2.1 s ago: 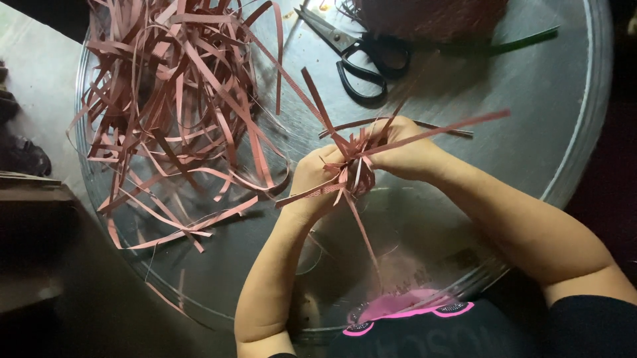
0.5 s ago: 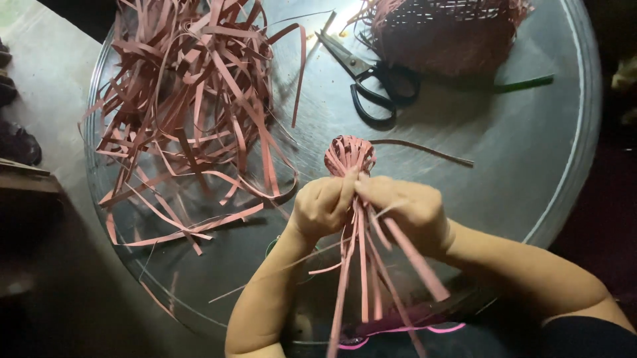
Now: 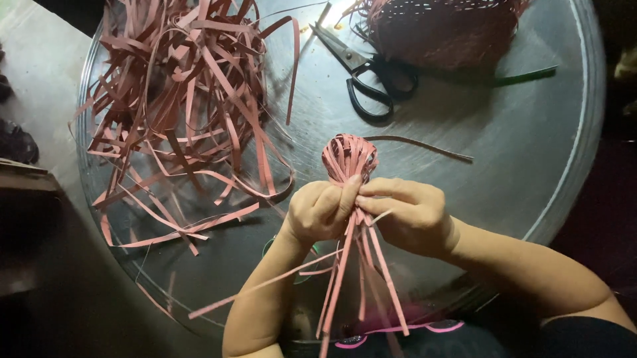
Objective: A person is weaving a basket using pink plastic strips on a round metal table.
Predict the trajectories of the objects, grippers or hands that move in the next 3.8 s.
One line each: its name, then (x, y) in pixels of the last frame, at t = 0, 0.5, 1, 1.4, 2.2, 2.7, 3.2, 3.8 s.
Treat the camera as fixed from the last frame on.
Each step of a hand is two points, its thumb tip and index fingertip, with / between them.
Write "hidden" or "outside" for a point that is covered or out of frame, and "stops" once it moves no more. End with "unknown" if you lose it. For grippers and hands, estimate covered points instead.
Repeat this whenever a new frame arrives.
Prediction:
pink woven strip basket piece: (349, 164) (296, 159) (345, 180) (356, 187) (351, 175) (347, 174) (349, 154) (331, 145)
left hand: (354, 195)/(364, 176) (271, 143)/(278, 154) (329, 169)/(328, 153) (334, 165)/(335, 170) (349, 166)/(335, 150) (353, 176)/(340, 152) (351, 168)/(315, 123) (306, 149)/(284, 122)
right hand: (363, 204)/(358, 208) (388, 180)/(387, 159) (333, 235)/(359, 165) (333, 209)/(343, 178) (360, 194)/(358, 143) (350, 173)/(348, 161) (360, 172)/(375, 127) (399, 134)/(383, 114)

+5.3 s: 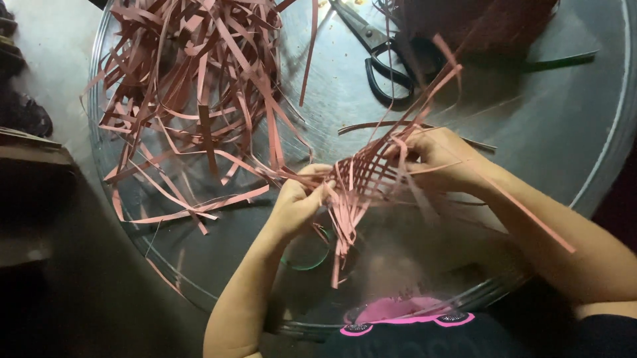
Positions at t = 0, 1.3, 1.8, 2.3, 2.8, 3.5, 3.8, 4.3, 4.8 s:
pink woven strip basket piece: (363, 177) (374, 191) (375, 188) (383, 189) (378, 187) (379, 185) (379, 185) (383, 181) (380, 189)
left hand: (333, 181)/(336, 164) (360, 186)/(355, 172) (310, 174)/(250, 144) (379, 211)/(376, 185) (360, 177)/(358, 149) (367, 179)/(354, 155) (372, 177)/(355, 159) (357, 185)/(356, 160) (360, 183)/(356, 161)
right hand: (397, 163)/(394, 165) (375, 165)/(369, 156) (363, 165)/(364, 154) (368, 163)/(365, 156) (370, 168)/(370, 156) (375, 174)/(380, 146) (382, 176)/(382, 148) (412, 131)/(426, 113) (391, 169)/(379, 156)

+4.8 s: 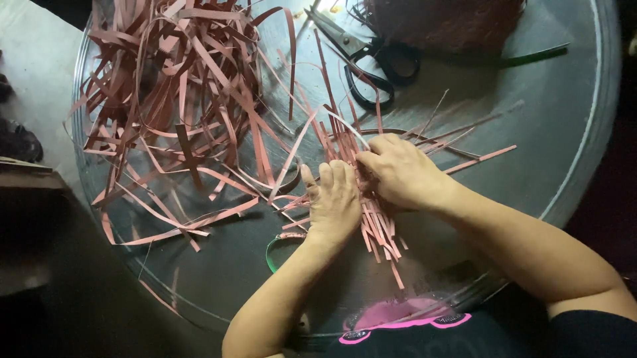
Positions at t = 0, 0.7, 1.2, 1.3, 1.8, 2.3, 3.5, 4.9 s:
pink woven strip basket piece: (366, 194) (368, 193) (366, 190) (361, 188) (351, 184) stops
green ring partly wrapped in pink: (290, 255) (290, 255) (290, 255) (290, 255) (297, 258) (326, 228) (377, 186) (368, 168)
left hand: (347, 189)/(342, 168) (348, 189)/(343, 171) (347, 189)/(343, 172) (343, 205)/(343, 183) (277, 257)/(269, 252) (292, 203)/(296, 197) (351, 162)/(352, 153) (331, 159)/(335, 152)
right hand: (377, 174)/(364, 162) (363, 179)/(362, 172) (358, 193)/(360, 178) (358, 193)/(356, 175) (370, 165)/(370, 147) (370, 248)/(342, 163) (392, 191)/(352, 150) (374, 181)/(368, 146)

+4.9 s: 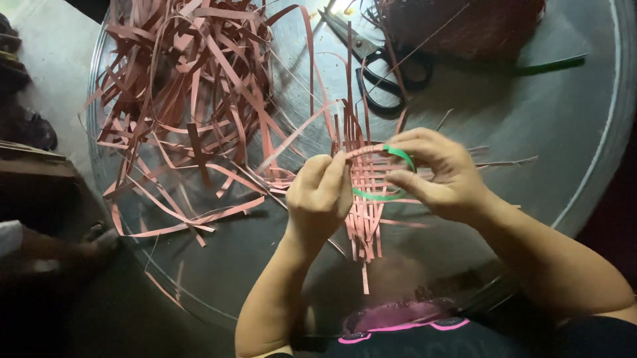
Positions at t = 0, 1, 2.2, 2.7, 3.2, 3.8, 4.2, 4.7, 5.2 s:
pink woven strip basket piece: (366, 181) (366, 181) (352, 187) (353, 188) (352, 195) (354, 200) (353, 200) (353, 203) (371, 205)
green ring partly wrapped in pink: (378, 173) (354, 188) (354, 182) (355, 187) (357, 193) (357, 197) (357, 198) (359, 200) (378, 209)
left hand: (340, 162)/(344, 155) (308, 213)/(298, 198) (341, 167)/(324, 152) (341, 167)/(335, 157) (344, 165)/(342, 156) (340, 167)/(338, 163) (344, 168)/(344, 159) (351, 173)/(347, 169) (360, 180)/(358, 176)
right hand: (383, 186)/(379, 151) (367, 161)/(366, 160) (367, 168)/(374, 161) (371, 173)/(378, 166) (374, 179)/(379, 174) (371, 184)/(379, 180) (371, 184)/(379, 180) (370, 178)/(370, 175) (381, 157)/(379, 152)

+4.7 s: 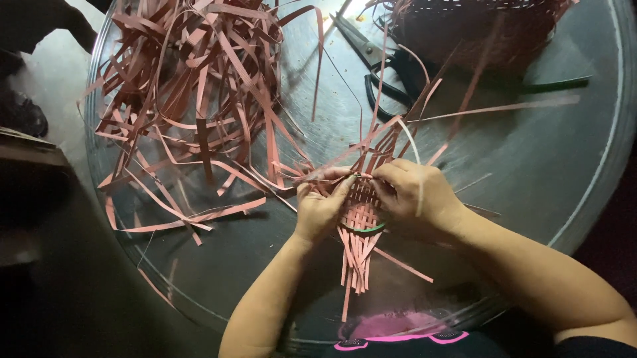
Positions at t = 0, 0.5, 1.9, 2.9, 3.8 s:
pink woven strip basket piece: (361, 207) (376, 211) (376, 207) (356, 204) (373, 210)
green ring partly wrapped in pink: (362, 204) (381, 214) (382, 213) (358, 197) (375, 206)
left hand: (356, 177)/(352, 173) (365, 184)/(363, 180) (368, 186)/(364, 182) (340, 175)/(344, 166) (359, 190)/(369, 181)
right hand: (375, 183)/(375, 180) (388, 162)/(386, 157) (399, 156)/(389, 152) (375, 232)/(354, 221) (391, 185)/(391, 187)

